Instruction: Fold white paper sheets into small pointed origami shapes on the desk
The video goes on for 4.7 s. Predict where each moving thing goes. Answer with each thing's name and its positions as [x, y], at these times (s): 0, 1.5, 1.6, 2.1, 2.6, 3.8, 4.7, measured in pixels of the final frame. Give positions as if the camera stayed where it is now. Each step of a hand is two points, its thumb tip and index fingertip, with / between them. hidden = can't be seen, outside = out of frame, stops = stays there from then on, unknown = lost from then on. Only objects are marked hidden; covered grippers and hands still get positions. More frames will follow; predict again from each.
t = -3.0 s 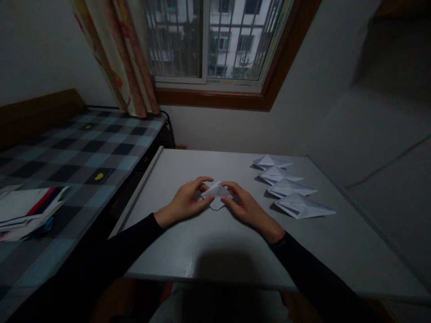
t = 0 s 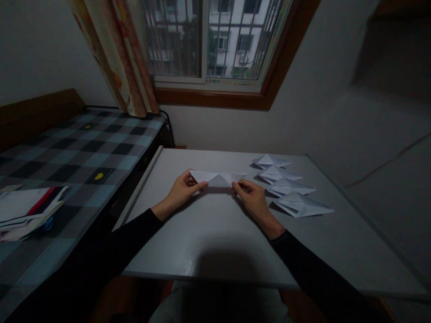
white origami paper boat: [218, 179] [207, 204] [207, 200] [216, 188] [215, 190] [213, 184] [238, 172]
left hand: [207, 183]/[200, 180] [207, 188]/[209, 191] [204, 185]/[208, 188] [205, 190]/[197, 190] [207, 195]/[205, 185] [204, 190]/[205, 181] [220, 176]/[226, 169]
right hand: [232, 183]/[232, 192] [220, 201]/[219, 200] [222, 198]/[222, 197] [231, 187]/[234, 186] [228, 189]/[230, 179] [228, 195]/[227, 192] [226, 214]/[219, 202]

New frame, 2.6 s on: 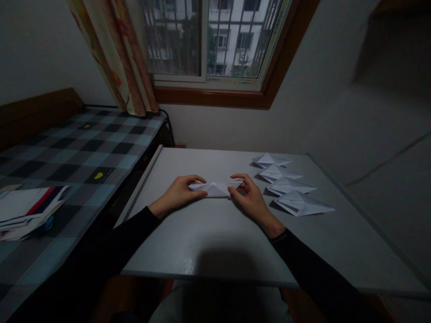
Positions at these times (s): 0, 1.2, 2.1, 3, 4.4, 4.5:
white origami paper boat: [215, 189] [213, 183] [239, 171] [242, 165] [237, 165] [237, 165]
left hand: [207, 194]/[205, 184] [204, 189]/[205, 180] [220, 175]/[226, 168] [224, 171]/[231, 166] [212, 218]/[212, 190] [213, 220]/[213, 190]
right hand: [228, 188]/[230, 178] [228, 194]/[227, 191] [226, 213]/[219, 201] [231, 213]/[223, 202] [229, 212]/[233, 184] [230, 211]/[233, 185]

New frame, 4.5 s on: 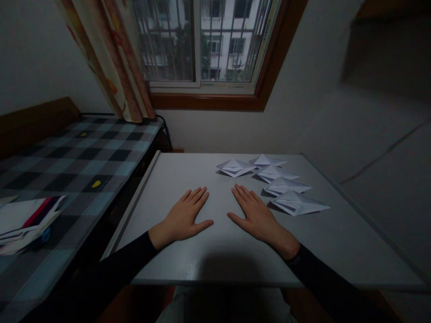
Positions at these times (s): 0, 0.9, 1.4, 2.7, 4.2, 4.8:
white origami paper boat: [234, 169] [234, 169] [234, 169] [214, 179] [216, 193] [212, 192]
left hand: [212, 224]/[211, 194] [213, 224]/[211, 195] [213, 221]/[212, 194] [201, 191]/[201, 191] [211, 197]/[207, 178] [211, 192]/[210, 192]
right hand: [228, 215]/[230, 188] [228, 214]/[231, 189] [228, 214]/[230, 189] [223, 182]/[224, 169] [219, 194]/[217, 179] [217, 194]/[214, 189]

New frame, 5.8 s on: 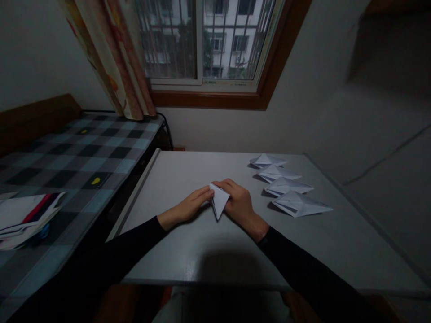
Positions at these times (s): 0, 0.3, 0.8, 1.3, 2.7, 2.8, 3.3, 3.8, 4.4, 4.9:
white origami paper boat: [219, 199] [214, 202] [210, 200] [209, 199] [212, 193] [212, 194] [214, 193] [218, 191] [213, 206] [202, 201]
left hand: [216, 193]/[220, 196] [220, 197]/[219, 194] [214, 196]/[215, 190] [210, 186]/[211, 184] [206, 182]/[201, 183] [207, 182]/[202, 183] [207, 181]/[202, 183] [208, 181]/[210, 184] [211, 183]/[216, 183] [207, 188]/[209, 191]
right hand: [215, 193]/[211, 185] [218, 197]/[207, 182] [217, 202]/[207, 187] [214, 197]/[210, 186] [216, 192]/[223, 172] [213, 193]/[220, 178] [214, 195]/[216, 190] [220, 188]/[219, 183] [224, 191]/[215, 181] [210, 209]/[203, 184]

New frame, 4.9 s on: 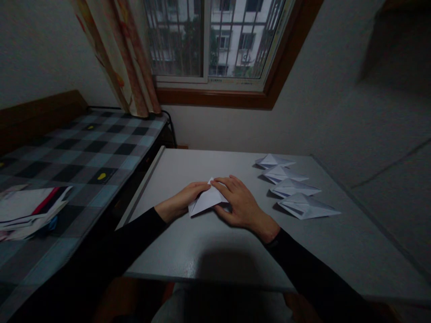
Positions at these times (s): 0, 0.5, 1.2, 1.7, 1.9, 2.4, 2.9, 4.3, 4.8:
white origami paper boat: [207, 200] [206, 199] [212, 192] [221, 182] [220, 183] [216, 174] [207, 178] [188, 176] [180, 175]
left hand: [213, 187]/[215, 190] [209, 185]/[210, 190] [207, 182]/[213, 187] [219, 204]/[220, 191] [219, 195]/[221, 186] [186, 163]/[186, 166] [180, 171]/[172, 167] [193, 188]/[188, 176] [188, 180]/[179, 176]
right hand: [215, 208]/[209, 182] [212, 212]/[207, 200] [218, 201]/[218, 191] [231, 182]/[233, 181] [228, 183]/[232, 182] [250, 170]/[254, 171] [237, 177]/[247, 170] [228, 195]/[223, 183] [273, 201]/[264, 195]

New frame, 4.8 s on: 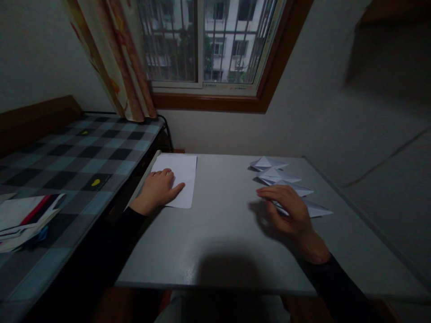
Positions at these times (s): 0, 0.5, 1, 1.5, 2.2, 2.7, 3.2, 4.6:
white origami paper boat: [304, 209] [292, 205] [288, 210] [267, 209] [212, 193] [212, 186] [210, 194] [216, 190]
left hand: [184, 185]/[174, 181] [187, 185]/[182, 180] [190, 188]/[186, 184] [198, 194]/[198, 186] [205, 194]/[209, 185] [202, 184]/[203, 183] [212, 193]/[208, 197] [212, 189]/[214, 188]
right hand: [266, 203]/[257, 198] [291, 209]/[287, 208] [290, 216]/[286, 208] [277, 213]/[271, 210] [218, 194]/[213, 192] [218, 192]/[220, 181] [214, 197]/[218, 201] [216, 193]/[216, 187]

